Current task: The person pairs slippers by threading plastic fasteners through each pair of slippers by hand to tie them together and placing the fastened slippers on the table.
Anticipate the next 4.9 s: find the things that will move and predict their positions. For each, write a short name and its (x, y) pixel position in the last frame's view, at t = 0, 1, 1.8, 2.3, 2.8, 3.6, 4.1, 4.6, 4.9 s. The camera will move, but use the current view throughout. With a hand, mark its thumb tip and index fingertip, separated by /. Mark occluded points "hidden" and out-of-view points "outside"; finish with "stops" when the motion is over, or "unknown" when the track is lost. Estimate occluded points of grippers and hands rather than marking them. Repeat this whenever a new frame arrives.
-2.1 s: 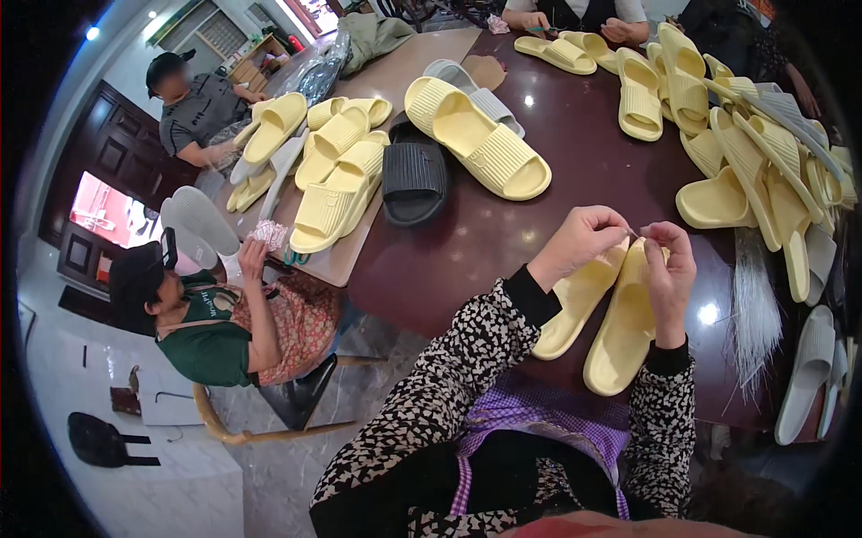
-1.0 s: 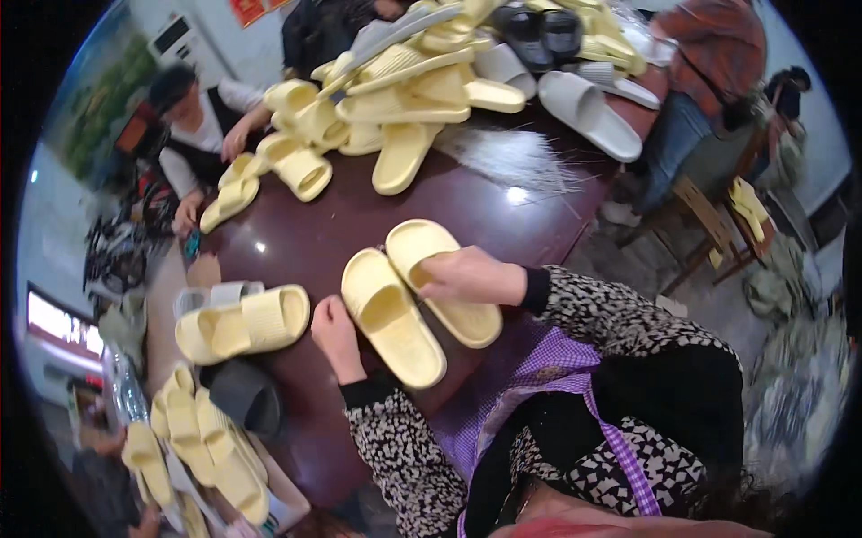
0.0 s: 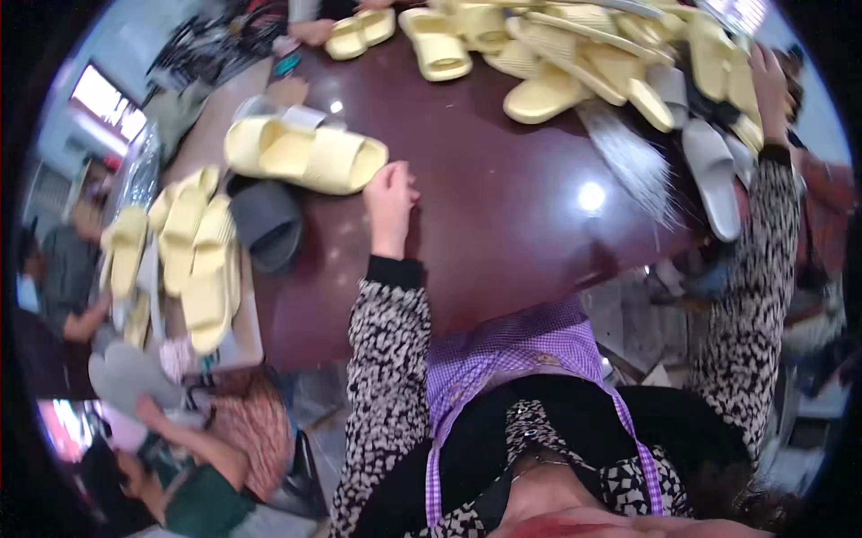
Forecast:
yellow slipper: (276, 147) (385, 126) (357, 155) (428, 170) (460, 202) stops
yellow slipper: (337, 159) (452, 145) (464, 163) (553, 207) (515, 196) stops
left hand: (394, 173)/(400, 172) (420, 158)/(411, 145) (370, 166)/(374, 162) (411, 171)/(414, 172) (433, 182)/(427, 204) (412, 169)/(416, 184) stops
right hand: (732, 41)/(732, 32) (505, 170)/(496, 161) (516, 173)/(507, 150) (575, 123)/(571, 129) (579, 143)/(580, 136) (670, 152)/(664, 145) (667, 151)/(663, 148) (676, 146)/(674, 145) (689, 192)/(686, 190)

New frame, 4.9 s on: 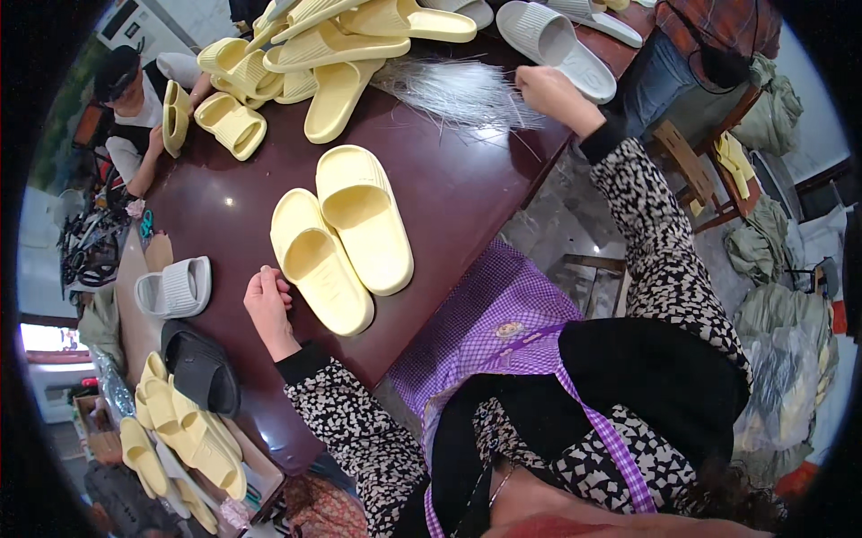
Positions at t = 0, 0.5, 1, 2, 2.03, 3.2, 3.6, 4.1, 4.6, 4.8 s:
yellow slipper: (364, 219) (364, 219) (364, 219) (364, 219) (364, 219) (364, 219) (386, 179) (399, 178) (391, 201) (400, 203)
clear plastic fastener: (501, 86) (595, 131) (555, 153) (416, 277) (415, 282) hidden hidden hidden (363, 204) (370, 200)
left hand: (264, 266)/(278, 272) (256, 257)/(269, 262) (357, 189)/(347, 164) (345, 352)/(339, 362) (351, 355)/(344, 366) (389, 246)/(388, 253) (397, 239)/(389, 247) (417, 239)/(406, 248) (379, 251)/(373, 256) (387, 252)/(380, 257)
right hand: (526, 82)/(521, 82) (623, 131)/(620, 131) (575, 138)/(570, 137) (392, 186)/(388, 187) (384, 191)/(380, 192) (333, 132)/(335, 127) (341, 128)/(345, 118) (356, 115)/(355, 109) (343, 112)/(340, 109) (348, 115)/(344, 112)

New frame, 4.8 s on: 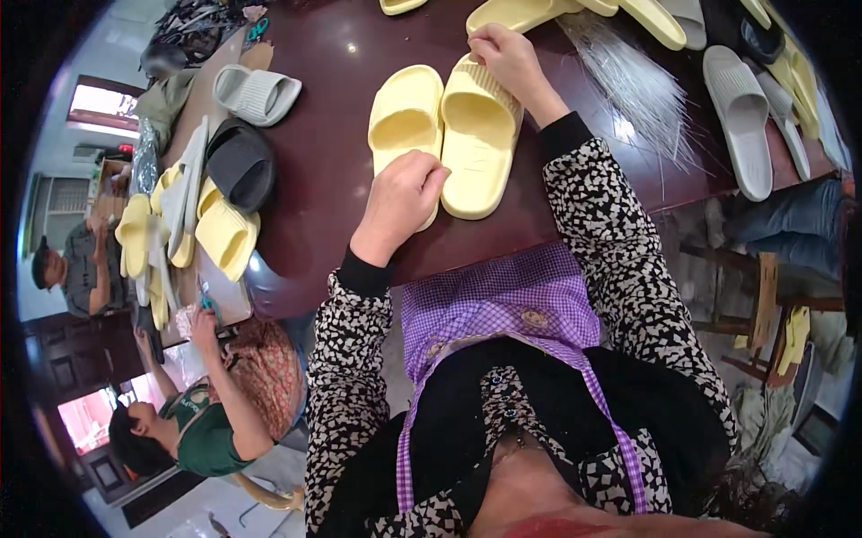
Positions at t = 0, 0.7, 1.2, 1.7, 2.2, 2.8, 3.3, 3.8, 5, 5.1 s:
yellow slipper: (405, 132) (405, 132) (419, 146) (420, 161) (438, 193) (434, 199) (436, 202) (435, 205) (436, 195) (432, 196)
yellow slipper: (480, 137) (479, 147) (479, 147) (475, 165) (500, 188) (497, 188) (499, 189) (498, 191) (496, 183) (492, 184)
clear plastic fastener: (454, 121) (435, 81) (389, 74) (377, 91) (378, 106) (384, 102) (384, 104) (387, 108) (395, 87) (389, 87)
left hand: (442, 171)/(434, 172) (427, 139)/(426, 137) (438, 137)/(437, 136) (364, 106)/(363, 92) (382, 108)/(386, 101) (375, 106)/(381, 104) (377, 108)/(382, 107) (380, 115)/(383, 112) (372, 104)/(379, 95) (364, 110)/(369, 101)
right hand: (473, 41)/(472, 37) (456, 43)/(449, 39) (401, 68)/(401, 67) (390, 76)/(387, 78) (375, 96)/(368, 96) (399, 98)/(394, 94) (402, 99)/(396, 96) (397, 103)/(390, 88) (423, 70)/(416, 57) (424, 79)/(416, 64)

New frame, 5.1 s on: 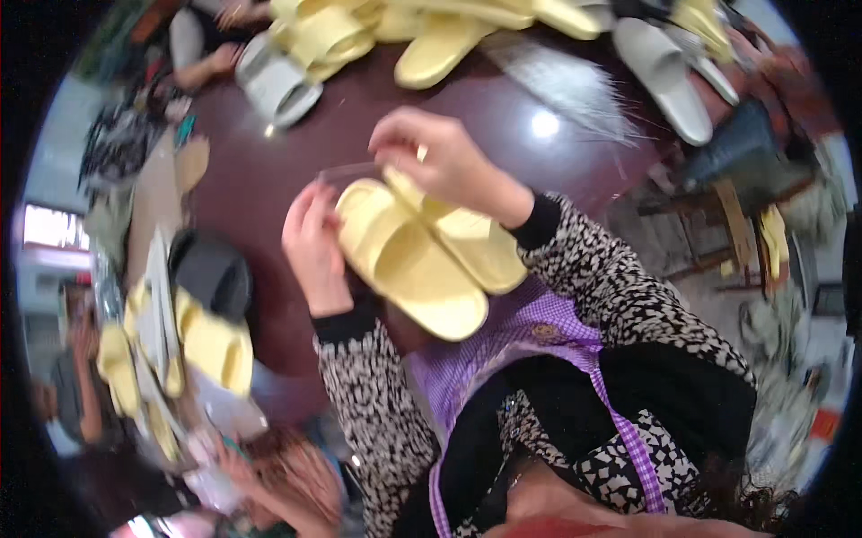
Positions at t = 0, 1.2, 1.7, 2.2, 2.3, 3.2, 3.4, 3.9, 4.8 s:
yellow slipper: (408, 260) outside hidden hidden hidden hidden hidden hidden hidden
yellow slipper: (467, 238) outside hidden hidden hidden hidden hidden hidden hidden
yellow slipper: (218, 347) (218, 347) (218, 347) (218, 347) (218, 347) (233, 341) (228, 359) (302, 262) (340, 131)
yellow slipper: hidden hidden hidden hidden hidden (214, 284) (203, 285) (320, 168) (378, 93)
left hand: (324, 193)/(324, 182) (285, 196)/(285, 187) (296, 187)/(297, 176) (255, 272)/(243, 272) (237, 315)/(224, 324) (249, 391)/(241, 375) (248, 417)/(231, 398) (273, 349)/(261, 318) (291, 192)/(276, 170)

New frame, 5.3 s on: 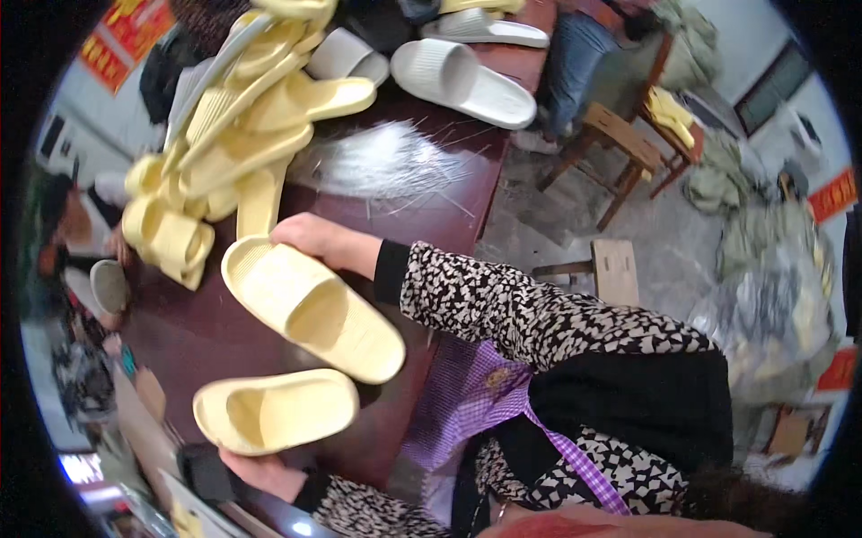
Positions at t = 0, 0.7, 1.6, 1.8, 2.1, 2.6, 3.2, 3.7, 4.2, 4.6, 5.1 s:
yellow slipper: (276, 412) (297, 391) stops
yellow slipper: (312, 308) (320, 331) stops
clear plastic fastener: hidden hidden hidden hidden hidden hidden hidden hidden (398, 191) (439, 193) (532, 107)
left hand: (220, 441)/(221, 421) (233, 405)/(226, 397) (229, 402)/(224, 396) (229, 403)/(224, 397) (228, 405)/(224, 399) (229, 408)/(224, 401) (230, 409)/(226, 402) (229, 410)/(226, 402) (231, 409)/(226, 401) (231, 408)/(226, 401) (226, 418)/(215, 411)
right hand: (271, 236)/(268, 248) (281, 237)/(280, 224) (349, 202)/(338, 199) (352, 217)/(342, 217) (372, 235)/(360, 237) (407, 269)/(394, 272) (429, 196)/(417, 181) (435, 174)/(430, 165) (422, 191)/(416, 187) (475, 193)/(464, 191) (588, 134)/(570, 124)

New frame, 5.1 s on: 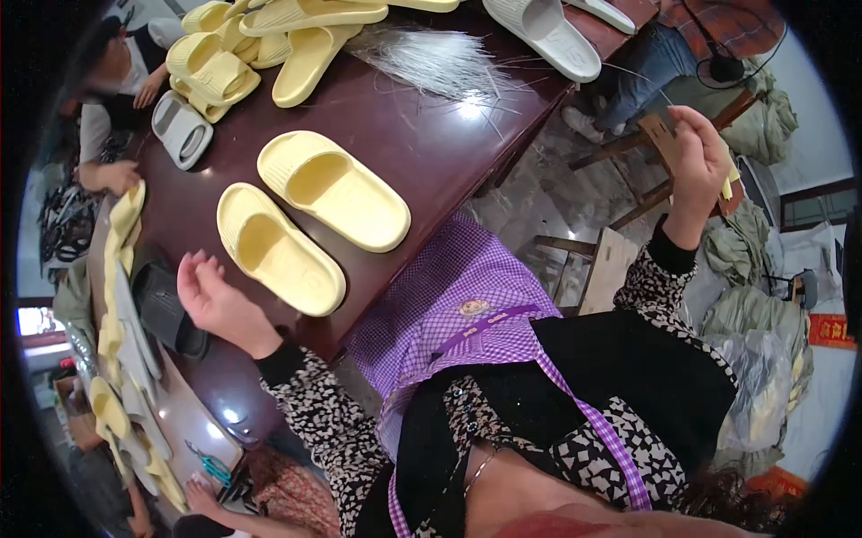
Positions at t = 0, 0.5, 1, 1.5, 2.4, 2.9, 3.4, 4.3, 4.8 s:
yellow slipper: (280, 250) (280, 250) (280, 250) (280, 250) (280, 250) (280, 250) (280, 250) (408, 256) (401, 256)
yellow slipper: (334, 191) (334, 191) (334, 191) (334, 191) (334, 191) (431, 232) (475, 235) (508, 275) (508, 275)
clear plastic fastener: (640, 78) (551, 168) (571, 257) (441, 271) (388, 242) (336, 184) (353, 154) (345, 216) (344, 192)
left hand: (203, 262)/(194, 252) (479, 234)/(472, 185) (492, 256)/(496, 241) (402, 354)/(396, 357) (417, 278)/(415, 298) (413, 252)/(407, 269) (441, 246)/(434, 251) (442, 241)/(437, 240) (435, 244)/(432, 235)
right hand: (678, 124)/(666, 108) (616, 169)/(597, 155) (645, 216)/(631, 208) (492, 167)/(479, 163) (389, 128)/(373, 122) (361, 140)/(362, 137) (360, 155)/(357, 147) (342, 204)/(338, 208) (336, 177)/(331, 180)

